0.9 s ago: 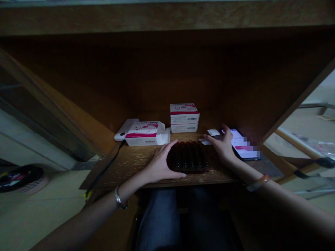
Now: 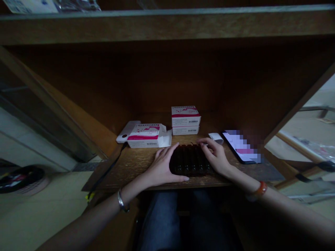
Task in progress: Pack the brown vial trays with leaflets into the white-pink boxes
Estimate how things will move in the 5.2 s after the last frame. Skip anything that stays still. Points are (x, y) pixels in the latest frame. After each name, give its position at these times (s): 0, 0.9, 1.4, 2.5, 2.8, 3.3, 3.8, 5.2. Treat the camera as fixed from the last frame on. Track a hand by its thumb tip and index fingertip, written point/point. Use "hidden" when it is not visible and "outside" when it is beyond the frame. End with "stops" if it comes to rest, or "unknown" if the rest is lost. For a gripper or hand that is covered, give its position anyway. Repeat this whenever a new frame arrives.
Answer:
white-pink medicine box: (186, 114) (186, 114) (186, 115) (187, 114) (181, 120) (175, 122) (164, 118) (162, 113)
left hand: (188, 181)/(181, 143) (168, 113)/(169, 111) (174, 110)/(182, 109) (170, 116)/(169, 107) (165, 116)/(159, 103) (160, 113)/(159, 107) (149, 106)/(150, 105) (146, 100)/(144, 102)
right hand: (201, 144)/(197, 144) (206, 114)/(207, 111) (197, 108)/(194, 111) (203, 110)/(193, 112) (202, 117)/(187, 118) (197, 126)/(185, 124) (190, 134)/(184, 129) (192, 118)/(181, 125)

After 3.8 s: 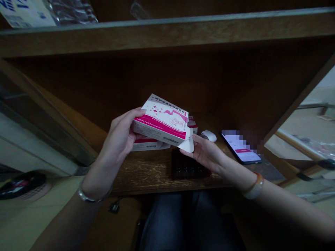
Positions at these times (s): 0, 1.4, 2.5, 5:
brown vial tray: hidden (192, 133) (188, 128) (197, 119)
white-pink medicine box: (163, 121) (160, 117) (157, 113) (144, 128)
folded white leaflet: hidden (195, 126) (193, 122) (207, 110)
left hand: (146, 110)/(148, 109) (143, 105)/(142, 107) (138, 105)/(136, 106) (132, 130)/(129, 132)
right hand: (189, 137)/(183, 131) (190, 121)/(180, 128) (188, 125)/(183, 130) (204, 111)/(202, 116)

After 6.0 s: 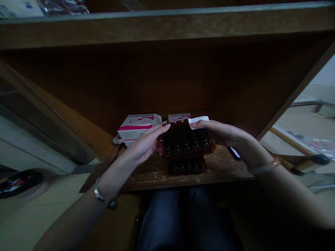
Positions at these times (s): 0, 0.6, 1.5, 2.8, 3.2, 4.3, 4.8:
brown vial tray: (186, 140) (187, 150) (188, 151) (184, 153) stops
folded white leaflet: (198, 122) (195, 134) (206, 127) (218, 143) (216, 145) stops
left hand: (171, 127)/(172, 133) (177, 137)/(176, 142) (182, 142)/(179, 143) (178, 138)/(179, 139) (173, 134)/(179, 138) (178, 126)/(180, 129) (173, 126)/(178, 123)
right hand: (188, 128)/(186, 133) (185, 142)/(193, 150) (199, 132)/(204, 128) (204, 133)/(212, 134) (203, 129)/(209, 131) (191, 123)/(188, 123) (196, 118)/(195, 118)

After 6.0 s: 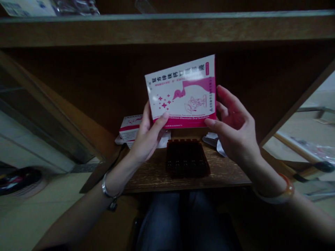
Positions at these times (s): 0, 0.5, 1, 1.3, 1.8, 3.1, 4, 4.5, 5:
white-pink medicine box: (182, 94) (190, 106) (180, 115) (187, 121) (186, 123) (172, 118) (168, 117) (182, 106) (197, 92)
left hand: (170, 113)/(159, 92) (172, 118)/(163, 97) (164, 112)/(160, 98) (181, 129)/(164, 102) (175, 125)/(162, 105) (150, 107)/(156, 116) (151, 105)/(156, 106) (176, 81)/(168, 76) (207, 52)/(203, 66)
right hand: (207, 121)/(218, 88) (217, 103)/(205, 100) (205, 110)/(192, 113) (208, 110)/(191, 116) (204, 116)/(194, 122) (201, 121)/(189, 112) (196, 120)/(189, 121) (206, 109)/(185, 120) (211, 103)/(193, 111)

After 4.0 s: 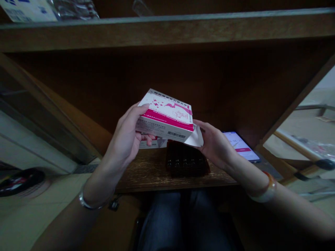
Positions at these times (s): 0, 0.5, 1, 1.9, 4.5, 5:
brown vial tray: hidden hidden hidden (207, 128) (200, 121) (200, 121)
white-pink medicine box: (167, 116) (181, 105) (194, 92) hidden (140, 117) (139, 117)
left hand: (149, 105)/(155, 106) (173, 82)/(166, 76) (202, 52)/(200, 67) unknown
right hand: (195, 120)/(188, 120) (205, 109)/(184, 119) (209, 103)/(191, 110) (206, 99)/(192, 106) (201, 112)/(201, 111) (202, 111)/(201, 109)

